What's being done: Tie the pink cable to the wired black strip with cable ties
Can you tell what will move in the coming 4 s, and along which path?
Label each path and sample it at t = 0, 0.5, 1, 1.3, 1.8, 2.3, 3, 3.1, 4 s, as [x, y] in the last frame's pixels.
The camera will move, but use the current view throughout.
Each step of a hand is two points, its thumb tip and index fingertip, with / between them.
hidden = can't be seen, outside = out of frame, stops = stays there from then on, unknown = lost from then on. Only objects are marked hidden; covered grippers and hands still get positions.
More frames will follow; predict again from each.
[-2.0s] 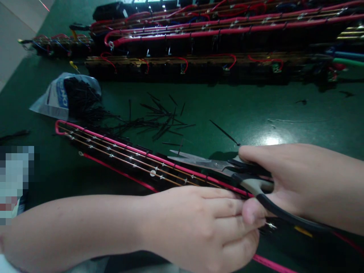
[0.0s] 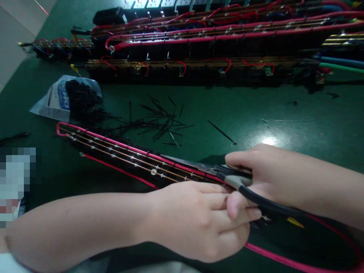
scissors: [220, 174] [243, 109] [240, 103] stops
wired black strip: [158, 170] [158, 169] [158, 165] [158, 165] [157, 164] [156, 165] [139, 145] [136, 143] [135, 143]
pink cable: [163, 159] [164, 160] [163, 156] [163, 156] [162, 155] [162, 155] [152, 137] [150, 134] [149, 133]
left hand: [241, 235]/[249, 224] [245, 240]/[248, 223] [254, 233]/[276, 227] [257, 227]/[276, 224] [236, 205]/[259, 201] [233, 201]/[274, 203] [204, 157]/[237, 147] [200, 153]/[230, 142] [204, 153]/[215, 129]
right hand: [223, 198]/[243, 185] [237, 123]/[251, 123] [253, 109]/[252, 101] [243, 128]/[232, 130] [236, 132]/[228, 135] [233, 134]/[228, 137] [276, 134]/[250, 146] [255, 147]/[248, 149] [232, 161]/[242, 150]

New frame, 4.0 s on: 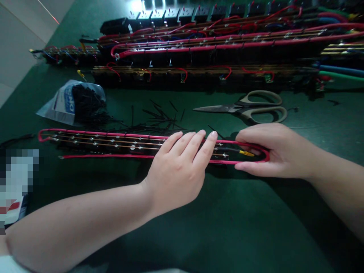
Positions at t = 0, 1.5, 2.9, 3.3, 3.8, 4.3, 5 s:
left hand: [204, 158]/[215, 134] [202, 155]/[215, 136] [212, 161]/[215, 138] [209, 160]/[216, 138] stops
right hand: [232, 166]/[242, 155] [239, 148]/[241, 154] [234, 136]/[232, 138] [234, 136]/[232, 138] [231, 137]/[230, 138] [234, 130]/[232, 138] [236, 131]/[233, 139]

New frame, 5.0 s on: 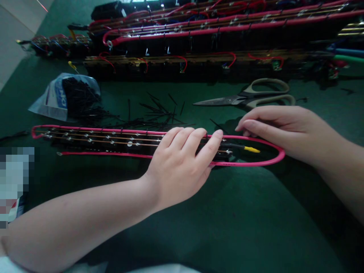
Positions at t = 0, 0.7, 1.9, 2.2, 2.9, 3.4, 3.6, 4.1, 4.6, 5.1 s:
right hand: [240, 124]/[237, 133] [239, 124]/[236, 132] [238, 127]/[236, 134] [237, 126]/[235, 133] [238, 126]/[236, 133] [237, 127]/[235, 133] [238, 126]/[234, 132] [246, 124]/[238, 135] [240, 171]/[237, 145] [241, 157]/[237, 140]

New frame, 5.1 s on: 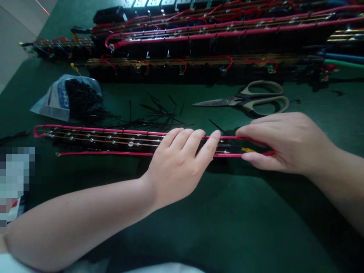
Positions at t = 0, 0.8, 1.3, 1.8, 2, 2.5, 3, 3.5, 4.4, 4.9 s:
pink cable: [149, 133] [148, 134] [150, 132] [149, 132] [147, 133] [147, 133] [148, 134] [150, 135] [138, 132] [146, 132]
black cable tie: hidden hidden hidden hidden hidden hidden hidden [145, 116] [201, 135] [214, 152]
left hand: [207, 151]/[216, 132] [203, 154]/[215, 130] [208, 149]/[205, 133] [208, 146]/[205, 135] [207, 146]/[205, 135] [206, 149]/[209, 137] [209, 157]/[212, 140] [152, 119]/[154, 120] [195, 132]/[196, 137] [209, 149]/[212, 156]
right hand: [238, 155]/[235, 140] [231, 153]/[236, 139] [236, 149]/[237, 137] [231, 153]/[234, 140] [234, 153]/[233, 139] [216, 151]/[219, 141] [217, 152]/[219, 145] [216, 151]/[216, 143] [219, 148]/[215, 137] [223, 153]/[212, 158]

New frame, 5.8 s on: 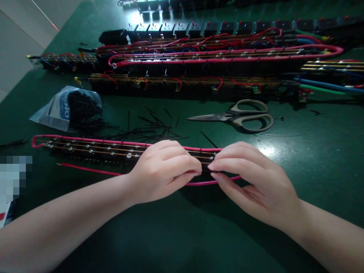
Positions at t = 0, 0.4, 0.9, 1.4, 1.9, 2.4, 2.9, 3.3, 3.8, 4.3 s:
black cable tie: [205, 168] [216, 164] [227, 159] [222, 159] [214, 157] [214, 160] [228, 159] [227, 159] [193, 156] [193, 152]
left hand: [199, 167]/[199, 173] [200, 180]/[203, 150] [197, 164]/[195, 145] [197, 165]/[195, 148] [193, 163]/[192, 148] [190, 160]/[194, 148] [190, 161]/[194, 146] [191, 161]/[196, 145] [190, 159]/[193, 150] [194, 163]/[192, 149]
right hand: [213, 169]/[208, 171] [235, 163]/[229, 167] [235, 161]/[231, 165] [228, 161]/[225, 164] [219, 159]/[216, 163] [221, 161]/[215, 166] [241, 155]/[239, 168] [228, 156]/[235, 172] [199, 154]/[201, 167] [196, 153]/[202, 165]

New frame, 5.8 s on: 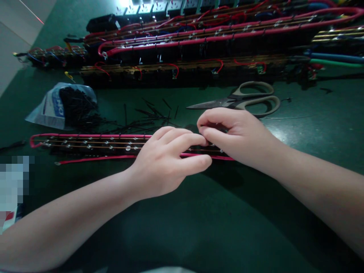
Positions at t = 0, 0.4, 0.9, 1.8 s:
right hand: [202, 129]/[204, 137] [199, 129]/[196, 137] [195, 132]/[195, 139] [198, 135]/[201, 140]

